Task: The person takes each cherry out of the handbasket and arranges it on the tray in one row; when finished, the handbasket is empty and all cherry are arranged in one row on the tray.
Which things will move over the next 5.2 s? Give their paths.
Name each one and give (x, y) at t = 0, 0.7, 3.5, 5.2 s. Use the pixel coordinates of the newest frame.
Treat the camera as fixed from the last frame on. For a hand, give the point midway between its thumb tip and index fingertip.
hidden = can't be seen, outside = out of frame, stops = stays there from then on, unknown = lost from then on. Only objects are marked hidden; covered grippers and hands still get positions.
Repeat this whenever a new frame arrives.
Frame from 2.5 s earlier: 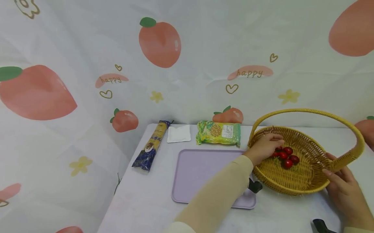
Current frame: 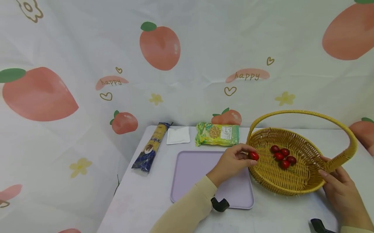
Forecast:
red cherry: (254, 156) (235, 166) (244, 176) (244, 176)
left hand: (256, 158) (237, 168) (241, 159) (294, 157)

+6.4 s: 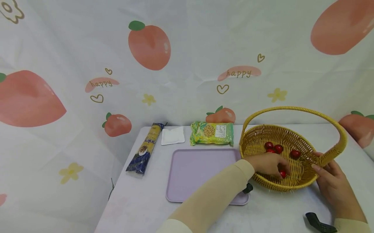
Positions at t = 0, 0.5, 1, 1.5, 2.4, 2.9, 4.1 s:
red cherry: (282, 174) (282, 168) (284, 162) (267, 163) (231, 164) (227, 168) (229, 173)
left hand: (287, 180) (288, 174) (289, 165) (272, 166) (234, 165) (229, 170) (232, 175)

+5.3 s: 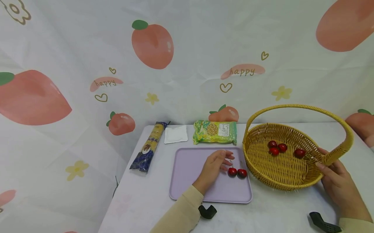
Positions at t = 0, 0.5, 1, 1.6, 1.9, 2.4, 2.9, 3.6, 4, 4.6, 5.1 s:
red cherry: (274, 151) (274, 151) (274, 151) (274, 151) (274, 151) (276, 155) (277, 159) (282, 148) (274, 151) (253, 152) (232, 155)
left hand: (229, 153) (248, 143) (270, 132) (281, 128) (284, 134) (283, 152) (282, 163) (287, 150) (282, 153) (257, 154) (235, 158)

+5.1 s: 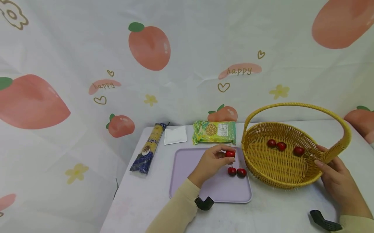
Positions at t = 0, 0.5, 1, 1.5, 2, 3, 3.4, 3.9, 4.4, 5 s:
red cherry: (230, 155) (220, 162) (221, 168) (222, 170) (223, 170) (223, 171) (223, 171) (223, 171) hidden hidden
left hand: (234, 157) (223, 164) (223, 170) (225, 172) (224, 171) (218, 160) (218, 155) (227, 149) (249, 142) (271, 131)

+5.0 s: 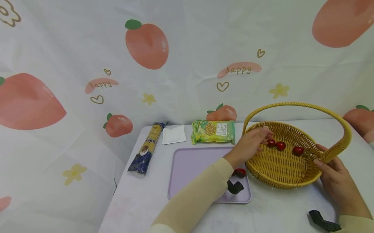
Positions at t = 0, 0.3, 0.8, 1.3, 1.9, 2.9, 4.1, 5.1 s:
red cherry: (271, 143) (271, 143) (271, 143) (271, 143) (273, 146) (276, 143) (253, 155) (214, 165)
left hand: (270, 131) (275, 128) (277, 126) (278, 135) (278, 152) (282, 146) (258, 156) (217, 167)

